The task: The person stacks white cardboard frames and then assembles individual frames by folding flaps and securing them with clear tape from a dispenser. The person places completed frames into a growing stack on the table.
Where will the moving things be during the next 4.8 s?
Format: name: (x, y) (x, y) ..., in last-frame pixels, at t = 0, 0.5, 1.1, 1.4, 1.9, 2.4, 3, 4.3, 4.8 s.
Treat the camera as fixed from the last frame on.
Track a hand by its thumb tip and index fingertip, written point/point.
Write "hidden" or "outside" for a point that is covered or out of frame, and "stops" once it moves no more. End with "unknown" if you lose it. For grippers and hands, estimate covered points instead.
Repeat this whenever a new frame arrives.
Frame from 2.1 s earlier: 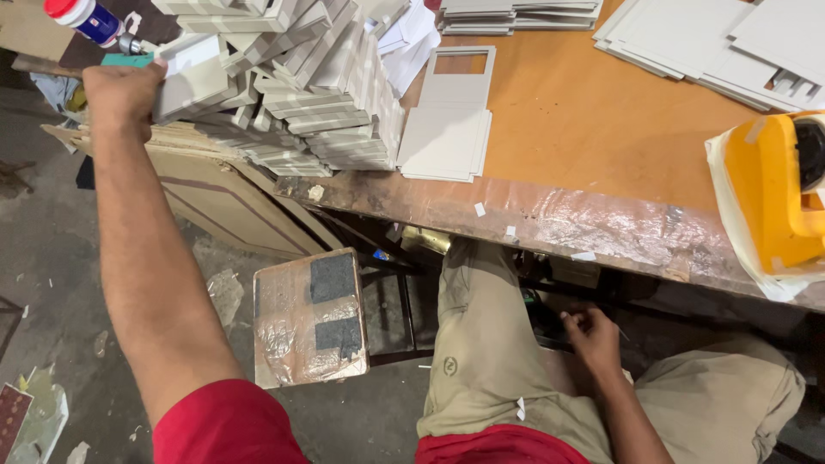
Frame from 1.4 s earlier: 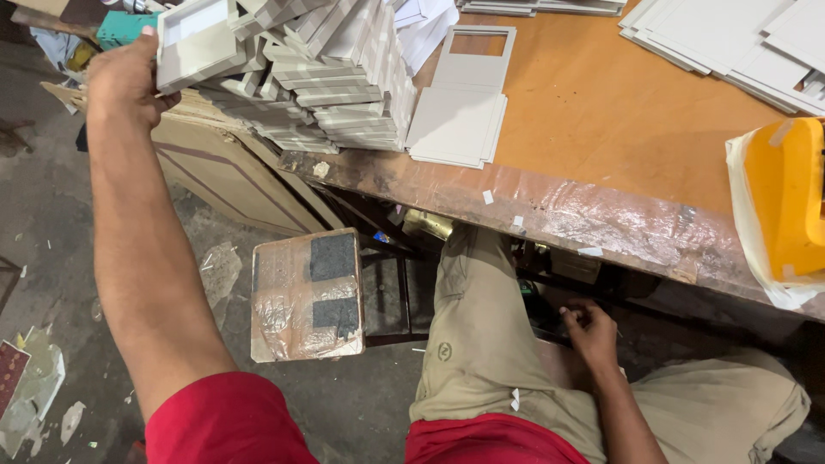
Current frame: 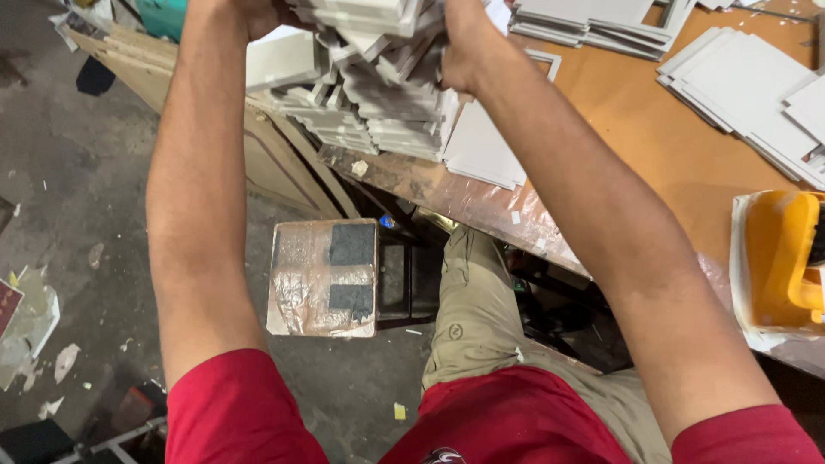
stack of white cardboard frames: (380, 28) (389, 36) (385, 47) (388, 56) (397, 63) (411, 69) (604, 187) (634, 250) (634, 252)
right hand: outside/(438, 5) outside/(442, 20) outside/(413, 26) outside/(413, 31) outside/(405, 23) outside/(416, 17) (677, 225)/(615, 202) (745, 260)/(682, 227) (740, 244)/(680, 211)

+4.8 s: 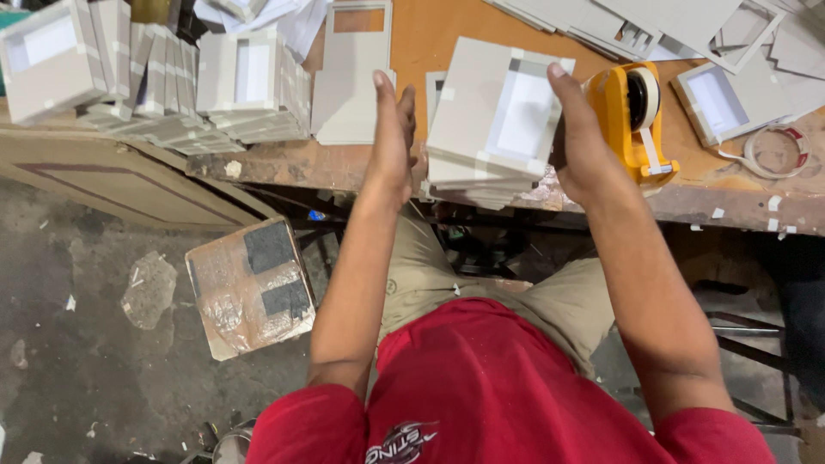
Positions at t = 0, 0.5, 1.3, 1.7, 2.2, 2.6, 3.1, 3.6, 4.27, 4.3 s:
stack of white cardboard frames: (494, 119) (495, 119) (483, 123) (488, 123) (519, 127) (467, 141) (480, 140) (486, 130) (496, 123) (495, 122)
left hand: (392, 79)/(429, 88) (443, 107)/(459, 99) (408, 115)/(443, 116) (428, 127)/(446, 143) (442, 112)/(449, 123) (436, 123)/(388, 119) (433, 119)/(411, 123) (444, 184)/(405, 118) (448, 127)/(421, 111) (450, 128)/(423, 112)
right hand: (552, 66)/(518, 72) (542, 59)/(496, 72) (535, 96)/(496, 104) (502, 145)/(526, 108) (556, 150)/(532, 133) (534, 176)/(524, 144) (550, 124)/(544, 122) (517, 212)/(578, 124) (542, 135)/(575, 97) (540, 135)/(572, 94)

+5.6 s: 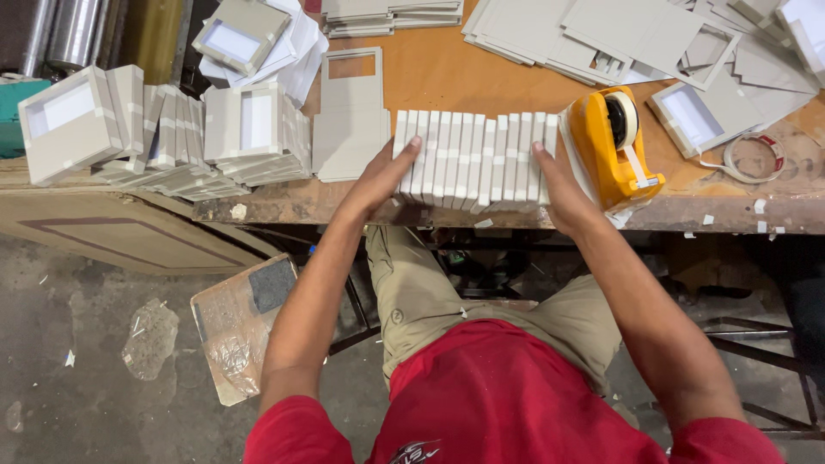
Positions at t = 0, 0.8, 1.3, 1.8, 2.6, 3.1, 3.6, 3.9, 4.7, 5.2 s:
stack of white cardboard frames: (474, 157) (476, 152) (477, 156) (481, 159) (476, 150) outside outside outside outside outside
left hand: (415, 141)/(406, 132) (413, 150)/(397, 132) (430, 173)/(414, 144) (407, 158)/(413, 151) (431, 191)/(408, 159) (567, 66)/(553, 61) outside outside outside outside
right hand: (538, 150)/(543, 145) (525, 187)/(559, 136) (503, 177)/(560, 132) (508, 187)/(545, 128) (509, 223)/(526, 169) (810, 93)/outside outside outside outside unknown

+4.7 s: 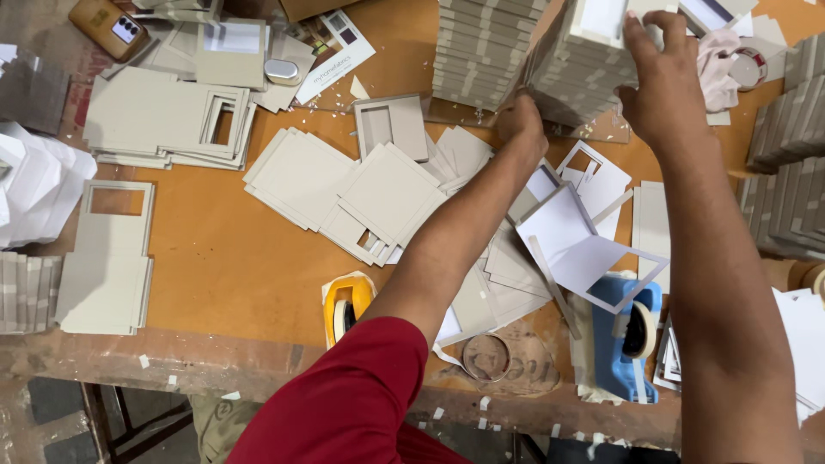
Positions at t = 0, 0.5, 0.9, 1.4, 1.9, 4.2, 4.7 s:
stack of white cardboard frames: (586, 62) (529, 82) hidden hidden hidden hidden hidden
left hand: (528, 84)/(528, 101) (561, 184)/(553, 179) (176, 340)/(171, 305) (40, 349)/(36, 337) (71, 354)/(45, 336) unknown

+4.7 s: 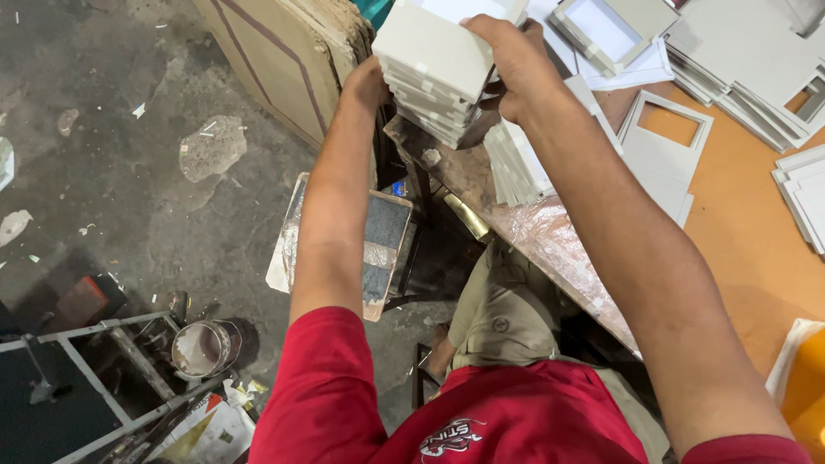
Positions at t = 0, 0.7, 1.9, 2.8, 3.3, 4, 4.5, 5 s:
stack of white cardboard frames: (438, 67) (455, 62) (697, 328) (749, 332) (738, 317) (714, 322) (713, 306) (714, 310)
left hand: (396, 52)/(404, 56) (380, 3)/(388, 28) (715, 323)/(684, 269) (669, 346)/(674, 271) (737, 307)/(708, 255) (638, 338)/(660, 249) (696, 281)/(674, 223) (650, 281)/(646, 237)
right hand: (470, 21)/(498, 22) (521, 47)/(495, 59) (776, 410)/(773, 400) (758, 450)/outside outside (740, 455)/(787, 400) (795, 370)/(772, 346) (742, 419)/(820, 387)

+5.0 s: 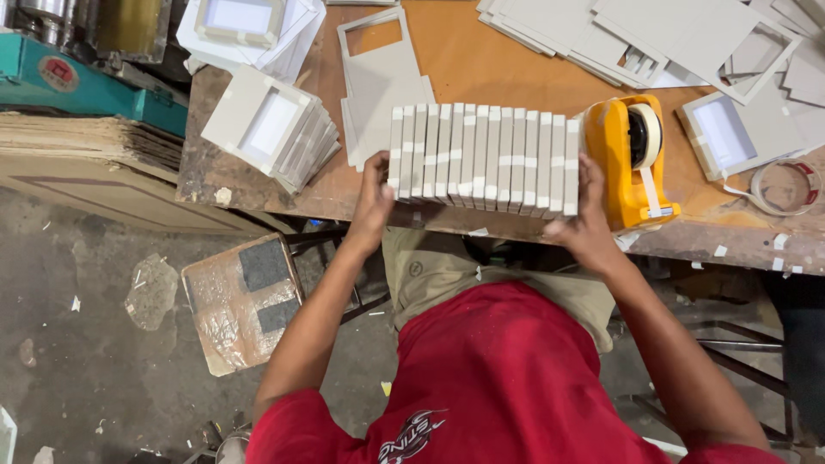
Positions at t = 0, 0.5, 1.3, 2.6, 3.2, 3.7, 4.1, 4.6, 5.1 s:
stack of white cardboard frames: (483, 159) (493, 155) (513, 133) (501, 124) (480, 145) (446, 168) (446, 169) (447, 114) (445, 132)
left hand: (393, 186)/(389, 151) (438, 150)/(417, 132) (410, 163)/(418, 135) (418, 161)/(446, 147) (417, 154)/(432, 156) (384, 188)/(356, 147) (405, 188)/(391, 165) (410, 143)/(384, 130) (416, 155)/(371, 118)
right hand: (543, 224)/(579, 154) (554, 181)/(579, 129) (646, 125)/(656, 33) (469, 36)/outside (451, 84)/(511, 74) (423, 90)/(457, 14) (447, 260)/(511, 141) (467, 190)/(482, 63) (476, 195)/(468, 71)

